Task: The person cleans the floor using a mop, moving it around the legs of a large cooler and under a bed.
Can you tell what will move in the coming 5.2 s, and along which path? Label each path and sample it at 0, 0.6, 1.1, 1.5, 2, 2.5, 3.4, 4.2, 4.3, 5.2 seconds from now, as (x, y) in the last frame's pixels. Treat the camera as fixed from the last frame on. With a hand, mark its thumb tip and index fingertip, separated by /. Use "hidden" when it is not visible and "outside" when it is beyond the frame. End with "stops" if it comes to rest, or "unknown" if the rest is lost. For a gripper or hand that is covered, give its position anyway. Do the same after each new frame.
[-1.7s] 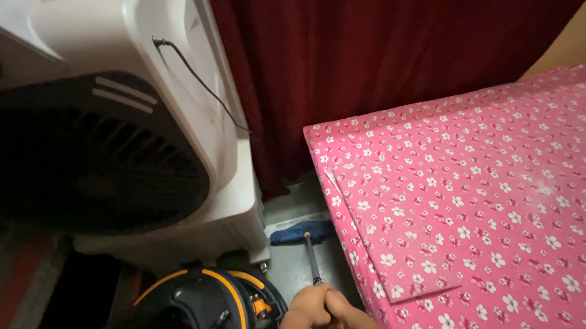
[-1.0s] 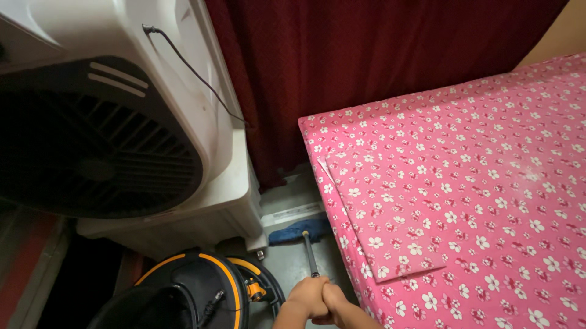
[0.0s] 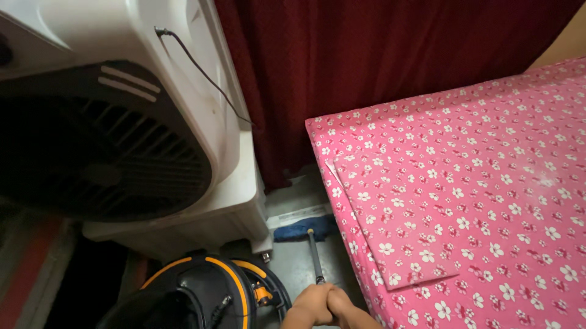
mop with blue cloth head and grey handle: (311, 237) (317, 251) (309, 275) (303, 300) (299, 313) (300, 311) (309, 248) (314, 247) (313, 246) (303, 294)
left hand: (331, 315)/(336, 294) (346, 327)/(341, 303) outside outside outside outside (306, 288)/(305, 279) (338, 277)/(335, 283) (338, 280)/(334, 285) outside
right hand: (326, 286)/(322, 294) (334, 286)/(334, 296) (332, 322)/outside outside outside outside (305, 286)/(303, 292) (308, 276)/(301, 286) (309, 276)/(303, 286) outside

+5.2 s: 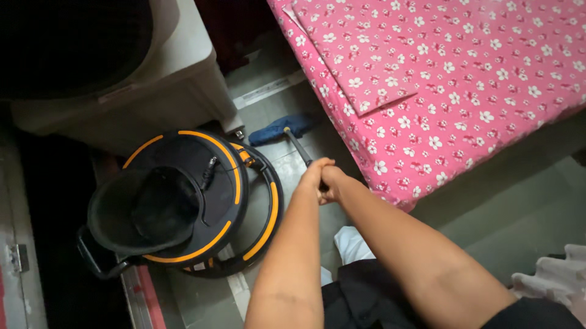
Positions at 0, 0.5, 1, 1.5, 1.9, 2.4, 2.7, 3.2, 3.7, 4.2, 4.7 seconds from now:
mop with blue cloth head and grey handle: (289, 134) (296, 136) (305, 120) (311, 118) (314, 127) (318, 153) (317, 169) (318, 164) (317, 131) (316, 132) (319, 160)
left hand: (332, 159)/(338, 173) (332, 169)/(331, 174) (340, 149)/(341, 152) (347, 146)/(347, 149) (353, 156)/(353, 160) (353, 185)/(352, 192) (350, 200)/(347, 207) (348, 192)/(345, 200) (349, 162)/(348, 171) (349, 161)/(349, 169) (350, 192)/(349, 197)
right hand: (314, 171)/(307, 178) (320, 175)/(316, 178) (328, 155)/(323, 159) (335, 153)/(331, 157) (337, 162)/(333, 166) (333, 186)/(328, 191) (332, 197)/(327, 202) (332, 192)/(327, 197) (334, 167)/(329, 174) (336, 167)/(332, 174) (335, 192)/(330, 199)

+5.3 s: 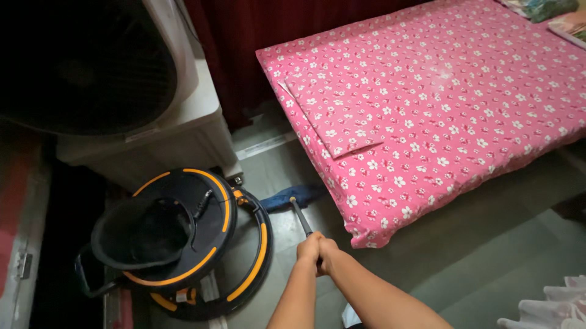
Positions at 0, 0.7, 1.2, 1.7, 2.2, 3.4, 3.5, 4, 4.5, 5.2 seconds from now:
mop with blue cloth head and grey handle: (294, 204) (298, 202) (309, 204) (311, 207) (294, 208) (272, 202) (274, 201) (278, 207) (294, 223) (335, 266)
left hand: (322, 236)/(323, 243) (326, 225)/(335, 233) (340, 237)/(342, 245) (334, 239)/(341, 245) (305, 234)/(310, 245) (289, 236)/(297, 244) (291, 237)/(299, 247) (300, 247)/(305, 255) (325, 254)/(329, 263) (348, 288)/(336, 272)
right hand: (313, 238)/(308, 246) (317, 228)/(315, 237) (326, 240)/(324, 249) (326, 240)/(322, 249) (297, 238)/(296, 247) (285, 240)/(285, 246) (287, 240)/(286, 247) (294, 248)/(292, 255) (312, 254)/(306, 264) (336, 261)/(329, 270)

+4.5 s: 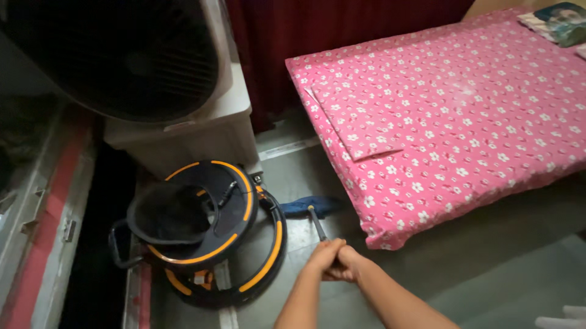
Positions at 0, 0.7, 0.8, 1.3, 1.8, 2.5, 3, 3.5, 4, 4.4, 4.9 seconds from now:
mop with blue cloth head and grey handle: (312, 212) (351, 247) (354, 249) (360, 276) (317, 323) outside outside outside (362, 290) (365, 296) outside
left hand: (341, 241)/(344, 250) (362, 265)/(352, 251) (361, 269)/(351, 255) (373, 300)/(358, 272) outside/(356, 294) outside outside/(358, 328) outside/(289, 317) outside/(284, 323) outside outside
right hand: (327, 244)/(321, 252) (351, 244)/(344, 253) (350, 249)/(346, 260) (372, 306)/(364, 293) outside/(359, 323) outside outside outside outside outside outside

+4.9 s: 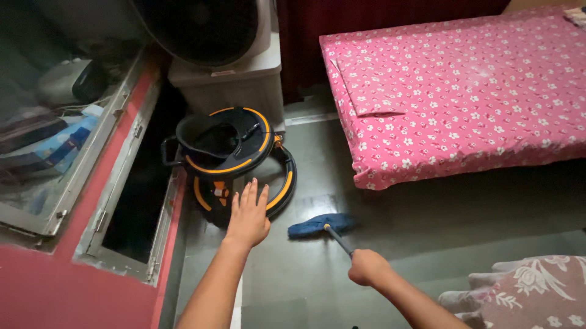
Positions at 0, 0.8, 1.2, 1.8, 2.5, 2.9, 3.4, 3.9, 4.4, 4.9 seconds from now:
mop with blue cloth head and grey handle: (330, 229) (319, 215) (302, 249) (293, 252) (290, 256) (284, 253) (270, 243) (259, 271) (226, 254) (185, 309)
left hand: (262, 217)/(264, 186) (248, 223)/(248, 190) (261, 226)/(265, 193) (249, 243)/(254, 211) (243, 260)/(240, 227) (232, 269)/(225, 236) (205, 272)/(197, 238) (170, 303)/(162, 270) (118, 326)/(107, 289) (75, 321)/(63, 281)
right hand: (361, 270)/(359, 270) (377, 267)/(368, 263) (360, 313)/(353, 304) (364, 302)/(351, 294) (361, 284)/(352, 283) (346, 279)/(342, 278) (335, 275)/(327, 271) (309, 300)/(304, 297) (290, 292)/(285, 286) outside

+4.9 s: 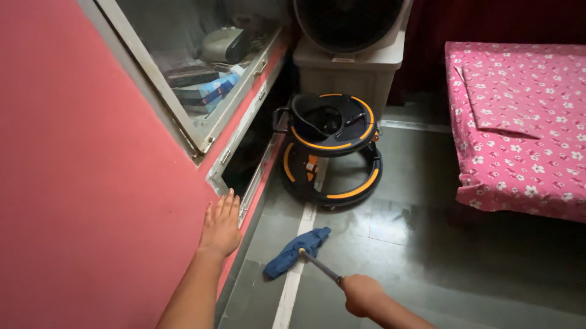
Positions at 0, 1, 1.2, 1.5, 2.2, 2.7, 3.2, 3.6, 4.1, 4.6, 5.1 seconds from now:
mop with blue cloth head and grey handle: (305, 253) (273, 218) (273, 216) (275, 209) (276, 212) (271, 223) (266, 216) (266, 220) (273, 214) stops
left hand: (235, 228)/(234, 196) (139, 155)/(142, 126) (139, 155)/(139, 128) (136, 161)/(133, 133) (144, 159)/(139, 129) (143, 152)/(141, 126) (141, 152)/(139, 126) (139, 151)/(137, 126) (142, 153)/(139, 127) (145, 159)/(142, 134) (147, 161)/(145, 136)
right hand: (357, 298)/(349, 292) (317, 253)/(314, 250) (319, 234)/(316, 234) (321, 222)/(319, 223) (327, 230)/(323, 229) (311, 266)/(309, 265) (281, 261)/(283, 258) (290, 274)/(292, 271) (293, 278)/(294, 273) (294, 268)/(296, 268) (290, 274)/(293, 272)

